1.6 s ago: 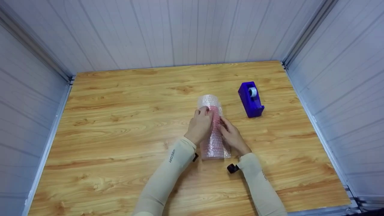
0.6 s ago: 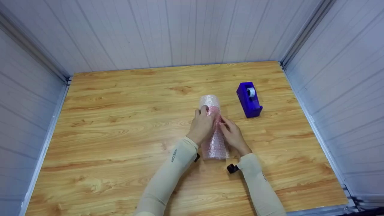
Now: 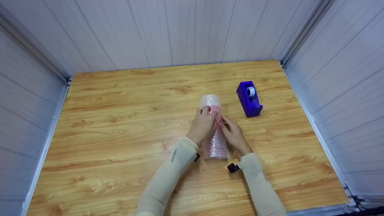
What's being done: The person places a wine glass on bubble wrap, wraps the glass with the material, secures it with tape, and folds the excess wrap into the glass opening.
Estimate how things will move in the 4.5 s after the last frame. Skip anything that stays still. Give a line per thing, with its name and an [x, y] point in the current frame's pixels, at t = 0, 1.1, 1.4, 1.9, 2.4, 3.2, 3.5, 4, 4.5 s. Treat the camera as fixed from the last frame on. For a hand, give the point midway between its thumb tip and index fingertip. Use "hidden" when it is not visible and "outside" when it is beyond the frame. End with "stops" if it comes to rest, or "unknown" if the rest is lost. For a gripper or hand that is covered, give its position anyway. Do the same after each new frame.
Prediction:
red wine glass in bubble wrap: [214, 127] [214, 127] [211, 127] [204, 127] [195, 128] stops
left hand: [214, 116] [214, 116] [208, 114] [198, 115] [189, 116] [188, 118] [191, 118] stops
right hand: [219, 119] [219, 118] [216, 117] [211, 117] [202, 117] [195, 119] [195, 119] [196, 121] [211, 116]

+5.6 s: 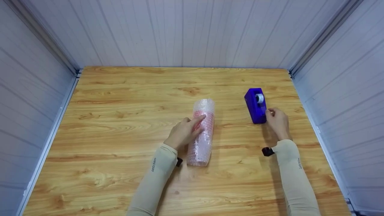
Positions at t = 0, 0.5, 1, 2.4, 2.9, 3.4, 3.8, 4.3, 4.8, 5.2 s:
piece of clear tape: [265, 109] [263, 109] [263, 109] [266, 110] [267, 112] [269, 113] [270, 114] [270, 116] [268, 117] [267, 118]
right hand: [265, 108] [265, 109] [265, 108] [267, 109] [268, 110] [270, 112] [270, 115] [270, 117] [266, 117] [265, 116]

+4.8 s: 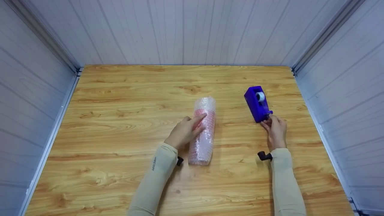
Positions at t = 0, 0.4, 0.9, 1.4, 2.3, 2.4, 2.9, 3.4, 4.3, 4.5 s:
piece of clear tape: [269, 116] [269, 116] [269, 119] [266, 123] [256, 127] [252, 126] [234, 122] [213, 120] [208, 116] [208, 116]
right hand: [267, 115] [267, 114] [267, 118] [265, 120] [254, 122] [251, 122] [233, 118] [212, 118] [205, 118] [204, 117]

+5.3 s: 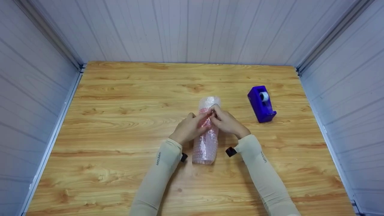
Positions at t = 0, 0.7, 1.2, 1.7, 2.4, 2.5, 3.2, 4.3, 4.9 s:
red wine glass in bubble wrap: [206, 130] [207, 130] [206, 130] [206, 130] [206, 130] [205, 130] [206, 130] [208, 126] [212, 118]
left hand: [209, 117] [209, 118] [209, 118] [208, 118] [203, 113] [203, 113] [200, 114] [202, 111] [204, 108]
right hand: [208, 114] [208, 114] [210, 114] [211, 113] [209, 113] [209, 113] [214, 112] [215, 113] [219, 110]

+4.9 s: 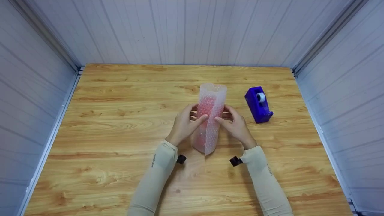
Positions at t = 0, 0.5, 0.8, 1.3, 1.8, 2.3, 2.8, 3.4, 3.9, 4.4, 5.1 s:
left hand: [202, 108] [204, 111] [204, 111] [205, 110] [205, 111] [202, 112] [204, 113] [209, 118] stops
right hand: [217, 110] [218, 112] [220, 112] [222, 109] [221, 109] [219, 113] [218, 115] [218, 116] [214, 116] [213, 118] [213, 109]

